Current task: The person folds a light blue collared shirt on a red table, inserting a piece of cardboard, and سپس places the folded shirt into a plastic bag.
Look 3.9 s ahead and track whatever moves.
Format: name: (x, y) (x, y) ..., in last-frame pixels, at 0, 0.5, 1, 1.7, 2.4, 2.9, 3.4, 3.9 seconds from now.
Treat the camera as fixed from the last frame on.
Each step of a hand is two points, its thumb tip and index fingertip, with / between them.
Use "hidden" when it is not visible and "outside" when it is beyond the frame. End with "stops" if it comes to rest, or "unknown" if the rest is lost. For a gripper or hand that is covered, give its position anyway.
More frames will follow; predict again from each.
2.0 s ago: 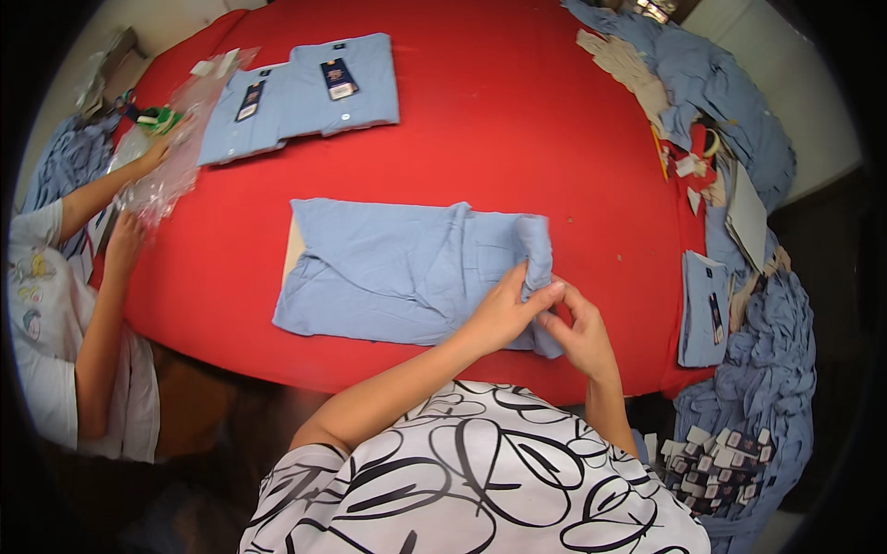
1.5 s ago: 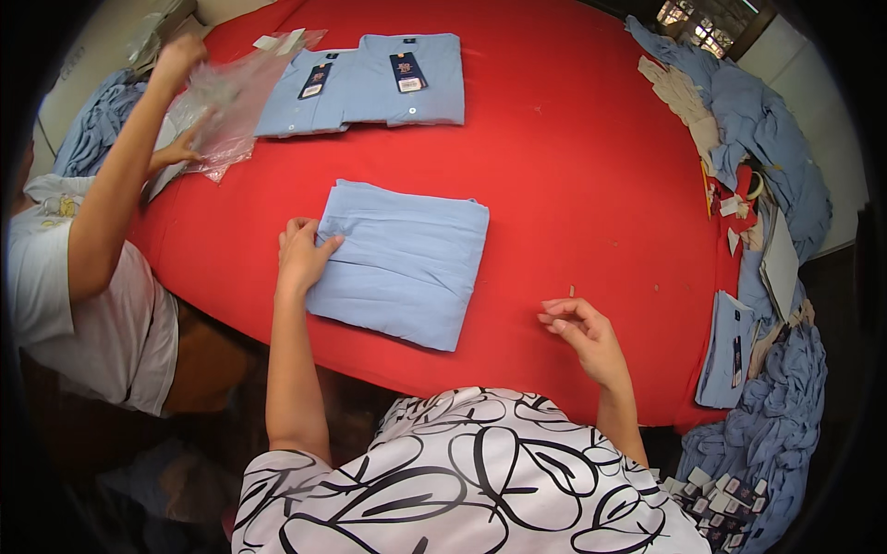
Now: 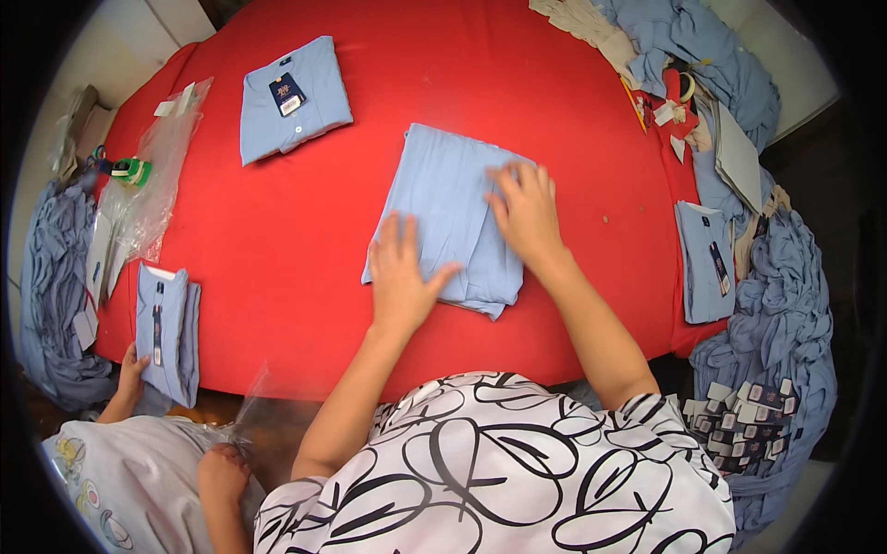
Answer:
light blue shirt: (450, 219) (454, 220) (456, 220) (454, 228) (457, 251) stops
left hand: (450, 267)/(404, 224) (389, 270)/(371, 266) (390, 277)/(374, 270) (387, 277)/(369, 246) (395, 166)/(392, 161) (438, 225)/(430, 211) (504, 300)/(507, 264) (489, 263)/(483, 228)
right hand: (491, 201)/(496, 176) (512, 287)/(514, 283) (496, 306)/(497, 299) (496, 319)/(497, 298) (509, 166)/(504, 160) (528, 214)/(521, 205) (500, 189)/(513, 180) (518, 183)/(519, 156)

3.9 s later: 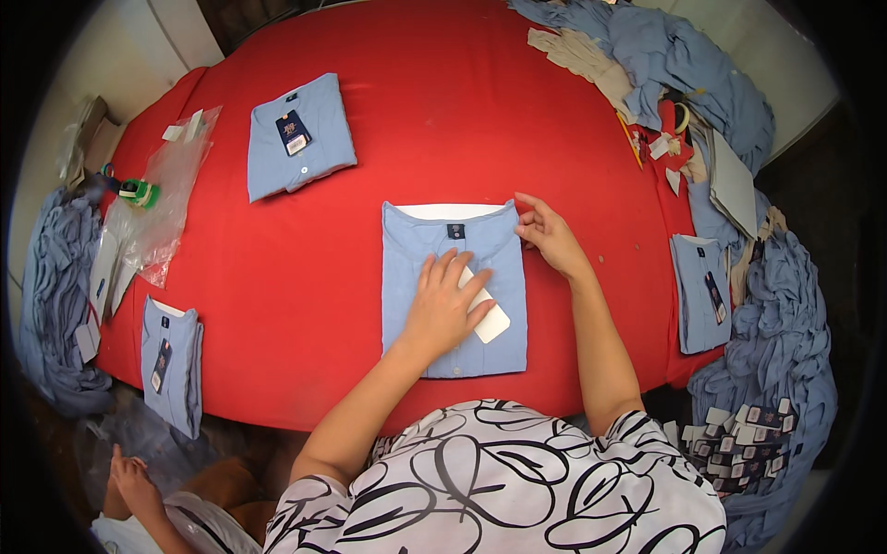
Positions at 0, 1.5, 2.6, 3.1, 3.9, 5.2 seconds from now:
light blue shirt: (455, 291) (453, 291) (453, 291) (450, 290) (453, 288) (308, 151)
black strap: hidden hidden hidden hidden (360, 432) (409, 380)
left hand: (488, 304)/(482, 271) (455, 286)/(441, 266) (411, 174)/(401, 149) (345, 467)/(326, 469) (331, 378)/(330, 381) (207, 172)/(194, 160)
right hand: (516, 225)/(518, 198) (466, 290)/(469, 248) (540, 224)/(534, 219) (524, 204)/(527, 195) (490, 276)/(499, 229) (358, 142)/(375, 118)

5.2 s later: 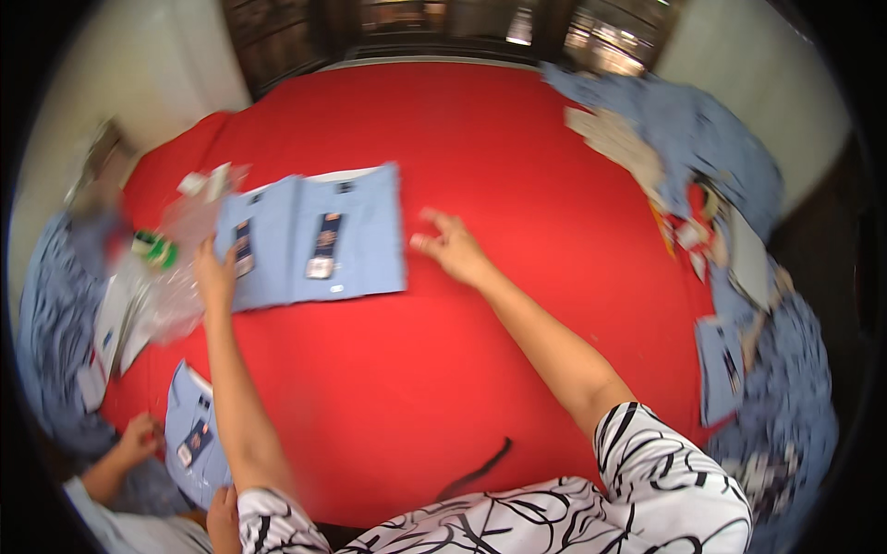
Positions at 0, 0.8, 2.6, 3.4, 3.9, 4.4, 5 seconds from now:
left hand: (235, 250)/(218, 233) (459, 347)/(448, 322) (542, 378)/(544, 358) unknown
right hand: (417, 245)/(431, 215) outside (709, 416)/(717, 387) (706, 410)/(710, 380) unknown

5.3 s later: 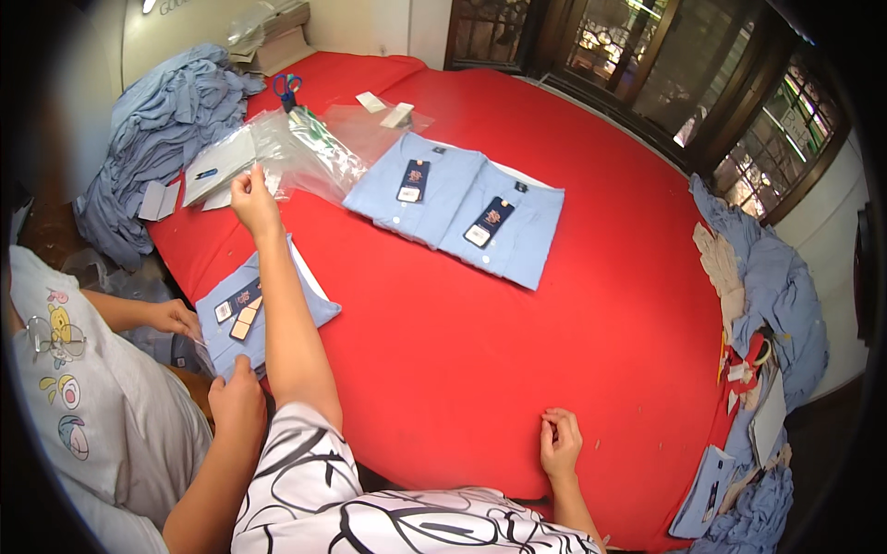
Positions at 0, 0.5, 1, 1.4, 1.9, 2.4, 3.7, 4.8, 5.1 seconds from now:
light blue shirt: (704, 493) (704, 493) (704, 493) (696, 493) (689, 496) (656, 457) (648, 439) (639, 432) (638, 434)
clear plastic bag: (308, 157) (512, 373) (617, 533) (644, 538) (665, 512) (611, 486) (590, 517) (586, 497) (594, 495)
left hand: (254, 167)/(258, 176) (554, 461)/(558, 441) (645, 504)/(645, 492) (687, 493)/(674, 491) (698, 459)/(696, 448) (658, 399)/(658, 391) (591, 494)/(587, 489) (596, 443)/(616, 412) (597, 446)/(615, 431)
right hand: (547, 424)/(547, 419) (553, 439)/(560, 415) (673, 525)/(673, 524) (697, 530)/(697, 529) (679, 536)/(687, 530) (642, 509)/(658, 499) (644, 505)/(640, 501) (654, 477)/(656, 475) (656, 483)/(658, 475)

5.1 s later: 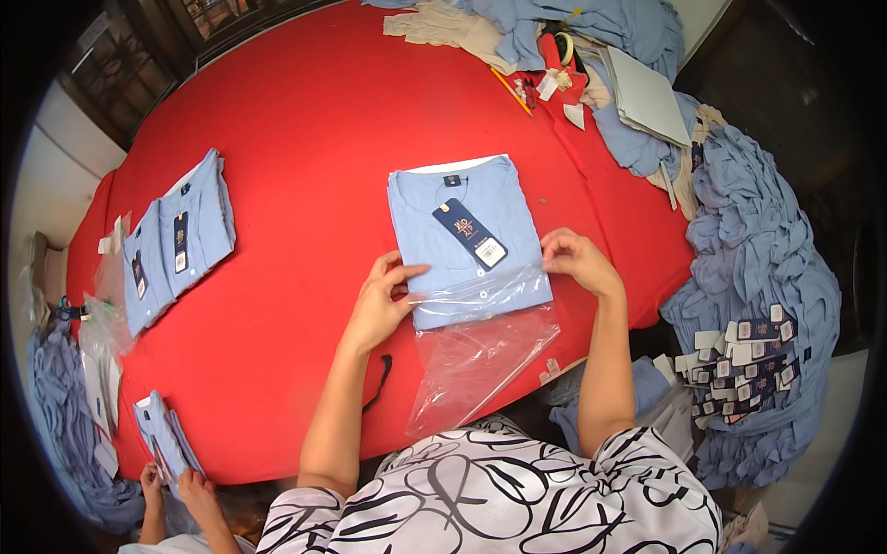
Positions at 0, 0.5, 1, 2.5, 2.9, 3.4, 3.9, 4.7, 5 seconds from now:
light blue shirt: (467, 241) (466, 240) (466, 240) (384, 292) (390, 294) (398, 300) (407, 306) (386, 314) (411, 262)
clear plastic bag: (478, 339) (466, 299) (474, 249) (415, 307) (414, 300) (423, 303) (432, 312) (414, 321) (454, 285)
left hand: (419, 298)/(423, 268) (400, 235)/(397, 236) (390, 195)/(383, 194) (400, 274)/(405, 252) (411, 272)/(410, 255) (412, 275)/(405, 256) (340, 282)/(310, 275) (455, 307)/(458, 287) (469, 303)/(470, 272)
right hand: (547, 264)/(542, 254) (516, 211)/(520, 208) (490, 162)/(491, 161) (481, 283)/(487, 250) (459, 290)/(478, 273) (470, 301)/(481, 286) (475, 327)/(489, 289) (464, 316)/(451, 302) (486, 307)/(469, 275)

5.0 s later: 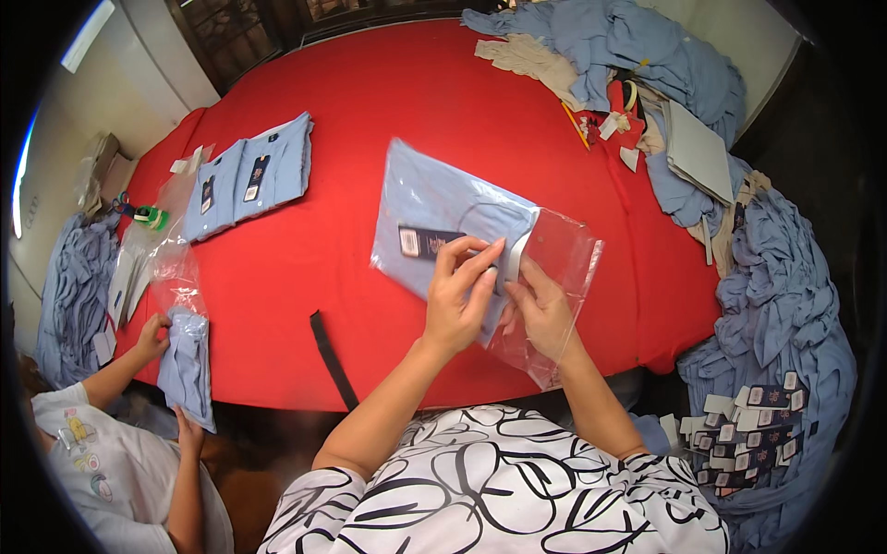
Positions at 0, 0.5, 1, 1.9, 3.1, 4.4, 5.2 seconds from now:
light blue shirt: (452, 238) (461, 231) (460, 223) (465, 227) (473, 244) (451, 226) (457, 217)
clear plastic bag: (482, 259) (466, 253) (464, 239) (473, 250) (482, 259) (456, 245) (468, 244)
left hand: (491, 274)/(496, 245) (426, 310)/(420, 287) (429, 313)/(426, 283) (453, 257)/(451, 245) (432, 213)/(424, 195) (435, 335)/(442, 309) (442, 316)/(467, 295)
right hand: (505, 289)/(498, 259) (493, 307)/(464, 298) (503, 288)/(480, 295) (441, 276)/(439, 239) (437, 273)/(463, 227) (426, 196)/(439, 157) (464, 337)/(468, 328)

